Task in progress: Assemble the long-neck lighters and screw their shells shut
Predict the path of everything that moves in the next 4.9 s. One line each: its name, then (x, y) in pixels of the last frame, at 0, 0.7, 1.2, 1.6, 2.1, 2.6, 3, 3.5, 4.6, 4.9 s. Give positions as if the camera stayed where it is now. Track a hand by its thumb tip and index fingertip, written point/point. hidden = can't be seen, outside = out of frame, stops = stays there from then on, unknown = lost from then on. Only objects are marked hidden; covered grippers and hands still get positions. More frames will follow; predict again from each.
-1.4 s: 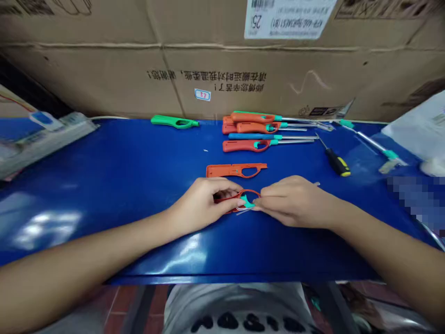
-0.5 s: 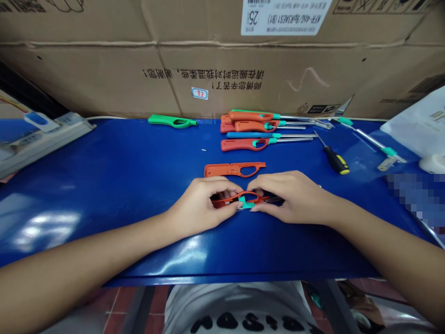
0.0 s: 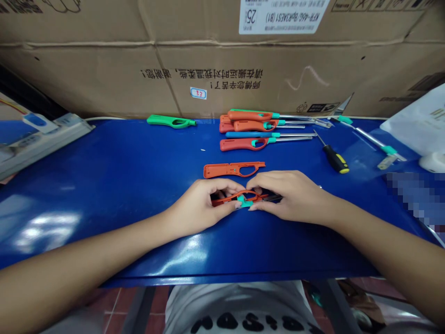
left hand: (243, 204)/(247, 195) (239, 199)/(247, 188) (233, 194)/(247, 185) (233, 196)/(246, 187) (235, 197)/(246, 189) (236, 198)/(247, 191) (237, 199)/(247, 192) (237, 198)/(248, 190) (234, 199)/(248, 194) (233, 198)/(248, 194)
right hand: (252, 206)/(251, 194) (251, 201)/(248, 189) (262, 197)/(258, 196) (272, 198)/(268, 193) (270, 196)/(275, 201) (263, 197)/(269, 203) (263, 199)/(268, 200) (259, 208)/(249, 204) (267, 211)/(265, 214) (263, 197)/(262, 197)

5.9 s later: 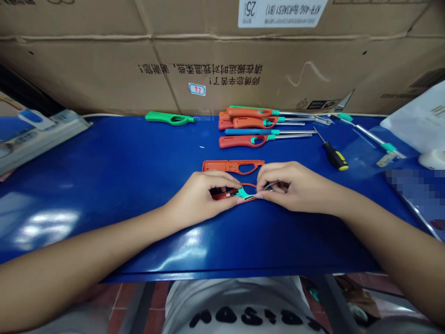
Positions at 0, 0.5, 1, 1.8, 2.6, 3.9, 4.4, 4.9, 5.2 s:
orange lighter body with teal trigger and metal neck: (245, 194) (247, 195) (247, 195) (248, 195) (247, 197) (248, 198) (255, 197) stops
left hand: (243, 200)/(248, 190) (241, 200)/(246, 189) (241, 201)/(247, 189) (240, 200)/(246, 189) (239, 201)/(247, 191) (244, 203)/(250, 192) (240, 210)/(252, 201) (235, 207)/(248, 191) (227, 205)/(244, 190)
right hand: (259, 196)/(261, 198) (258, 196)/(260, 198) (260, 195)/(263, 198) (265, 194)/(262, 199) (257, 200)/(259, 203) (258, 200)/(249, 195) (317, 133)/(323, 142) (367, 154)/(386, 149) (351, 149)/(376, 137)

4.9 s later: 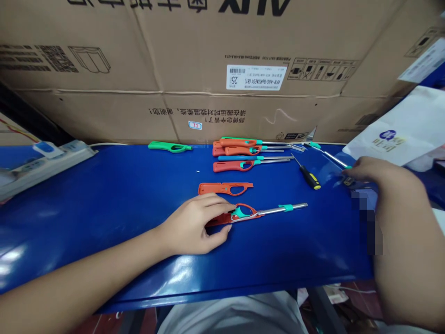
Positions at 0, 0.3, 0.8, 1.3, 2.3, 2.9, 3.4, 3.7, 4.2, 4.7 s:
small clear gas tank: (349, 181) (343, 182) (236, 204) (229, 212) (224, 208) (226, 213) (226, 212) (225, 213) stops
left hand: (228, 225)/(239, 210) (221, 224)/(236, 210) (235, 217)/(238, 191) (235, 219)/(239, 199) (232, 214)/(231, 208) (234, 221)/(234, 213) (235, 216)/(236, 213) (235, 218)/(236, 212) stops
right hand: (338, 175)/(350, 171) (324, 171)/(340, 162) (240, 206)/(240, 202) (242, 214)/(237, 209) (245, 219)/(245, 220) (243, 212)/(249, 212) (243, 212)/(247, 219) stops

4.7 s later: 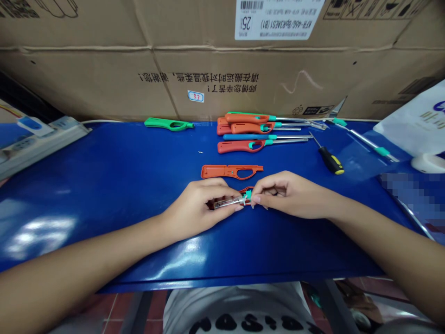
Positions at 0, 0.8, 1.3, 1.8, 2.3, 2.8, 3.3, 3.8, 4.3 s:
right hand: (251, 200)/(255, 209) (251, 201)/(255, 210) (251, 201)/(253, 210) (249, 200)/(253, 208) (247, 202)/(252, 211) (248, 196)/(252, 204) (246, 198)/(249, 206) (246, 195)/(250, 203) (248, 194)/(249, 201)

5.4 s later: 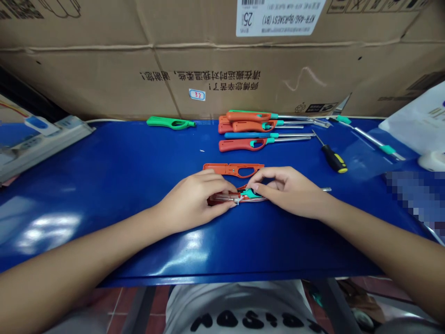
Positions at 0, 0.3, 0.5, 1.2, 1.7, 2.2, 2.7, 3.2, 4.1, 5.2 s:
left hand: (233, 202)/(237, 197) (229, 200)/(234, 198) (231, 199)/(234, 199) (235, 202)/(238, 197) (236, 200)/(239, 196) (234, 201)/(238, 200) (233, 201)/(236, 199) (237, 206)/(255, 198) stops
right hand: (250, 189)/(249, 191) (251, 189)/(249, 191) (250, 188)/(249, 189) (251, 196)/(246, 193) (253, 193)/(255, 192) (250, 191)/(256, 193) (254, 182)/(256, 186) (272, 195)/(271, 197) (265, 196)/(267, 200) (271, 193)/(272, 198)

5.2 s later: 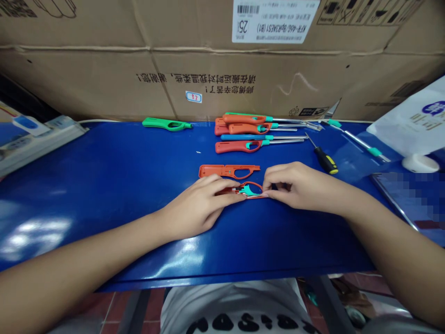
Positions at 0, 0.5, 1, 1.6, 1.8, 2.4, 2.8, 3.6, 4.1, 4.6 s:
orange shell cover half: (229, 171) (229, 171) (229, 171) (231, 172) (242, 171) (239, 177) (238, 190) (238, 192) stops
left hand: (226, 202)/(249, 198) (225, 200)/(248, 198) (227, 201)/(248, 199) (227, 196)/(232, 193) (227, 197)/(229, 197) (223, 189)/(235, 174) (227, 200)/(233, 189) (226, 202)/(233, 191) stops
right hand: (266, 193)/(267, 198) (267, 193)/(267, 196) (267, 182)/(268, 189) (262, 179)/(250, 177) (262, 179)/(264, 179) (257, 170)/(256, 170) (253, 199)/(247, 185) (253, 200)/(245, 189) (253, 202)/(247, 190) (252, 203)/(249, 193)

